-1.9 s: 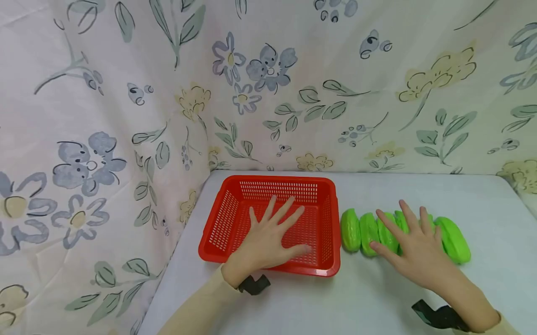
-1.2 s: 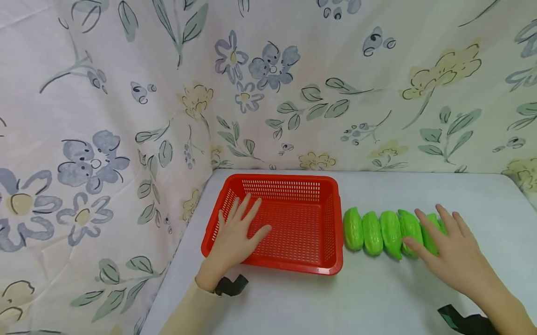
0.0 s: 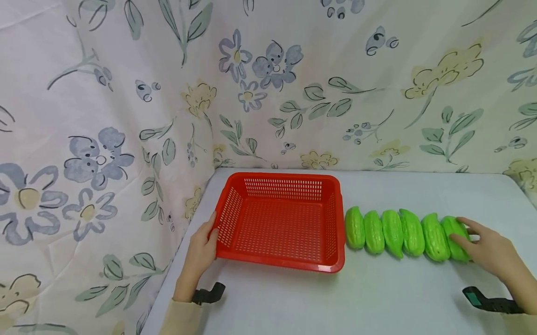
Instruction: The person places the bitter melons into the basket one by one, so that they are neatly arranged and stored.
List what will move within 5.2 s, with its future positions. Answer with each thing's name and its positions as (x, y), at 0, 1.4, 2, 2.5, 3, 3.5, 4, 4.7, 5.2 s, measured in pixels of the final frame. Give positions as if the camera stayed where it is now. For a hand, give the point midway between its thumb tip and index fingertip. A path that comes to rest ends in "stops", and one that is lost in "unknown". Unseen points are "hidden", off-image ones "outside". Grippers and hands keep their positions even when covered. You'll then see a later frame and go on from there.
green bitter melon: (457, 238) (404, 203) (318, 191) (264, 197) (243, 196) (243, 205) (244, 212) stops
right hand: (458, 227) (411, 193) (318, 180) (262, 186) (243, 187) (242, 196) (242, 205) stops

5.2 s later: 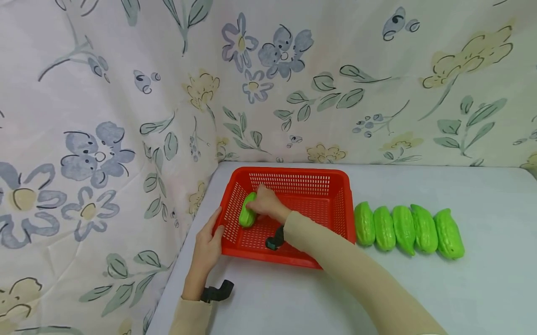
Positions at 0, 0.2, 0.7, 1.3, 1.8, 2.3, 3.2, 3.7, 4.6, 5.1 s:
right hand: (251, 201) (250, 195) (240, 192) (271, 192) (308, 191) (347, 189) (427, 196) (457, 199) (458, 216) (447, 218)

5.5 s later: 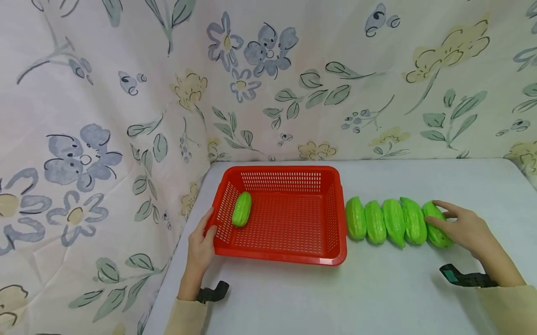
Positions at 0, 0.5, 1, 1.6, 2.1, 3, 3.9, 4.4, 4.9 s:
green bitter melon: (437, 224) (437, 225) (445, 210) (459, 196) (453, 194) (391, 186) (349, 186) (326, 189) (305, 192)
right hand: (435, 210) (438, 209) (450, 193) (465, 178) (458, 176) (391, 171) (349, 169) (326, 171) (302, 176)

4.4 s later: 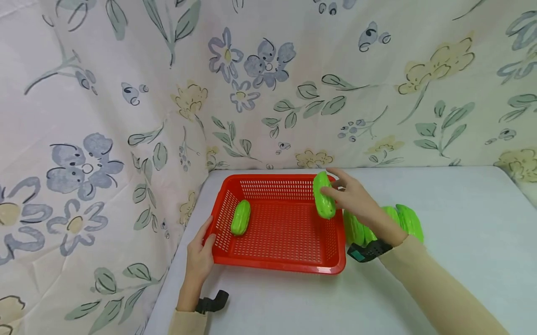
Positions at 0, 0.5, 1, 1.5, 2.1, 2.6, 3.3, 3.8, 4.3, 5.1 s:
green bitter melon: (324, 195) (303, 199) (288, 201) (271, 204) (259, 207) (259, 214) (256, 218) stops
right hand: (323, 178) (301, 183) (284, 187) (267, 190) (256, 193) (256, 200) (255, 208) stops

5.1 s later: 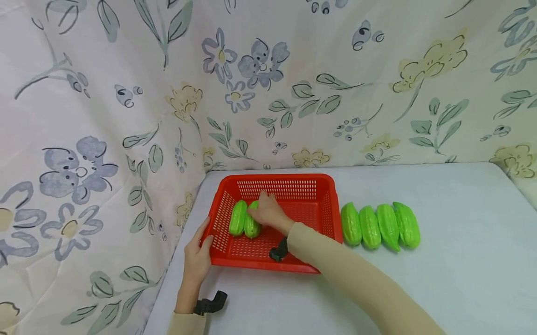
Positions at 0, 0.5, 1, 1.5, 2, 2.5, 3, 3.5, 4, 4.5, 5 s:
right hand: (253, 205) (241, 199) (237, 200) (256, 196) (282, 192) (319, 192) (350, 189) (380, 187) (412, 187) (419, 189) (416, 195)

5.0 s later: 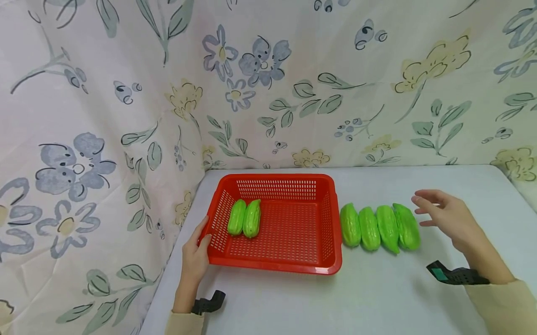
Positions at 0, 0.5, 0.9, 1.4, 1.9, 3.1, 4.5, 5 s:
green bitter melon: (407, 227) (407, 227) (407, 227) (406, 227) (406, 227) (410, 214) (383, 204) (341, 201)
right hand: (417, 197) (415, 204) (411, 208) (406, 211) (407, 211) (415, 198) (392, 187) (349, 183)

